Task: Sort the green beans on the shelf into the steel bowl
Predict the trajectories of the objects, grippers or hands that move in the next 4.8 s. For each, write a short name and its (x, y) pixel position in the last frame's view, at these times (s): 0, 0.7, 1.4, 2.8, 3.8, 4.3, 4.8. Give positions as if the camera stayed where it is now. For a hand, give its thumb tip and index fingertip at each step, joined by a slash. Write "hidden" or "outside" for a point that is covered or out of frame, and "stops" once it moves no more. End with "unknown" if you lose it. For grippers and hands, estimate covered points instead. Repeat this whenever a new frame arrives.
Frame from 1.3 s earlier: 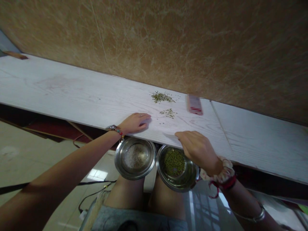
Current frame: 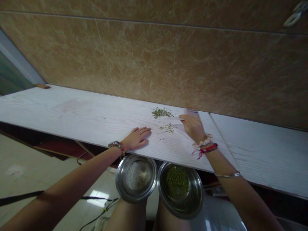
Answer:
translucent plastic scraper: (175, 121) (170, 122) (168, 123) (166, 127) (165, 130) stops
left hand: (147, 140)/(151, 133) (147, 140)/(151, 133) (134, 123)/(134, 119) (144, 124)/(145, 120) (144, 127)/(148, 122) stops
right hand: (182, 120)/(176, 119) (179, 123)/(171, 123) (178, 124)/(170, 124) (176, 126)/(168, 126) (174, 131)/(166, 130) stops

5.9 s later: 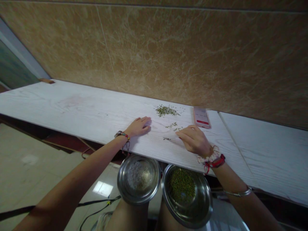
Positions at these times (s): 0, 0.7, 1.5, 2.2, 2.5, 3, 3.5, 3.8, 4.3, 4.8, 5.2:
translucent plastic scraper: (172, 135) (173, 141) (177, 141) (176, 140) (178, 141) (183, 144) (172, 142) (168, 142) (176, 150) (175, 153) (176, 150)
small batch of green beans: (171, 131) (171, 134) (171, 134) (171, 133) (172, 133) (172, 133) (171, 136) (170, 137) (171, 137) (173, 136) (174, 138)
left hand: (149, 127)/(150, 121) (148, 127)/(150, 120) (147, 126)/(150, 121) (147, 126)/(151, 121) (147, 126)/(151, 121) (147, 126)/(150, 121) (147, 126)/(150, 121) (147, 126)/(150, 121) (147, 127)/(150, 124) (150, 136)/(151, 127) (151, 137)/(152, 128)
right hand: (183, 137)/(174, 136) (185, 139)/(174, 138) (189, 139)/(178, 137) (188, 139)/(177, 137) (190, 141)/(179, 138) (197, 146)/(186, 141) (184, 145)/(175, 143) (179, 142)/(171, 141) (187, 146)/(178, 148) (189, 150)/(181, 154) (189, 149)/(181, 149)

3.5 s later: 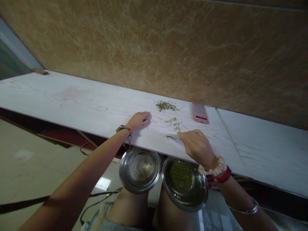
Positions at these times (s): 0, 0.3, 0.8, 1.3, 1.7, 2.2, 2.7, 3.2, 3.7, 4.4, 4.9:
translucent plastic scraper: (173, 135) (169, 135) (176, 142) (176, 145) (177, 142) (184, 162) (188, 127) (179, 118) (172, 118) (174, 125) (179, 134)
small batch of green beans: (172, 129) (171, 130) (172, 130) (174, 129) (175, 131) (176, 125) stops
left hand: (147, 120)/(150, 115) (147, 120)/(150, 115) (147, 121)/(150, 118) (150, 130)/(151, 121) stops
right hand: (185, 138)/(176, 136) (180, 135)/(172, 134) (187, 139)/(179, 140) (189, 142)/(182, 146) (189, 141)/(182, 141) (199, 161)/(190, 163) (198, 128)/(192, 125) (187, 118)/(182, 117) (180, 117)/(174, 116) (183, 124)/(175, 124) (189, 132)/(182, 132)

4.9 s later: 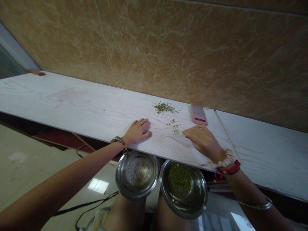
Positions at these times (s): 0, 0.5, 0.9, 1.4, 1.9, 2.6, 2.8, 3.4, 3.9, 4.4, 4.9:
translucent plastic scraper: (178, 137) (178, 141) (181, 136) (182, 141) (178, 143) (182, 155) (187, 160) (183, 123) (183, 136) (181, 138) (191, 147)
left hand: (150, 132)/(149, 123) (149, 132)/(150, 124) (149, 132)/(150, 124) (149, 132)/(149, 124) (150, 134)/(152, 127) (151, 137)/(155, 133) (151, 137)/(155, 133) (151, 135)/(153, 127) stops
right hand: (188, 135)/(180, 135) (190, 138)/(180, 139) (192, 135)/(183, 135) (196, 141)/(186, 140) (192, 145)/(181, 144) (197, 156)/(189, 158) (204, 162)/(197, 161) (191, 124)/(186, 123) (193, 137)/(187, 136) (193, 138)/(185, 137) (205, 150)/(196, 147)

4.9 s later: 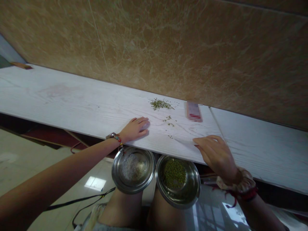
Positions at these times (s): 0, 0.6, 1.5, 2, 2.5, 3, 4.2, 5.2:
translucent plastic scraper: (185, 142) (183, 147) (192, 156) (187, 164) (190, 148) (189, 152) (187, 156) (191, 145)
right hand: (198, 144)/(190, 141) (197, 154)/(188, 151) (212, 164)/(198, 159) (209, 174)/(196, 170) (206, 153)/(197, 150) (209, 158)/(199, 158) (204, 160)/(194, 158) (206, 149)/(195, 146)

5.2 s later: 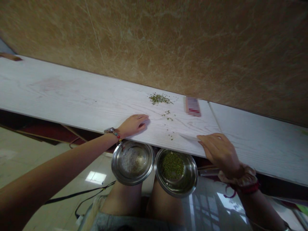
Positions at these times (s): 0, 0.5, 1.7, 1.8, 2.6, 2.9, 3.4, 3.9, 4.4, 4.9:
translucent plastic scraper: (190, 139) (181, 134) (180, 137) (179, 134) (179, 135) (180, 137) (182, 141) (186, 142) (184, 139) (181, 141)
right hand: (205, 142)/(194, 139) (193, 135)/(186, 133) (193, 137)/(185, 135) (192, 135)/(184, 134) (192, 135)/(183, 134) (192, 138)/(184, 137) (195, 139)/(188, 139) (201, 143)/(191, 142) (198, 140)/(190, 139) (193, 139)/(186, 139)

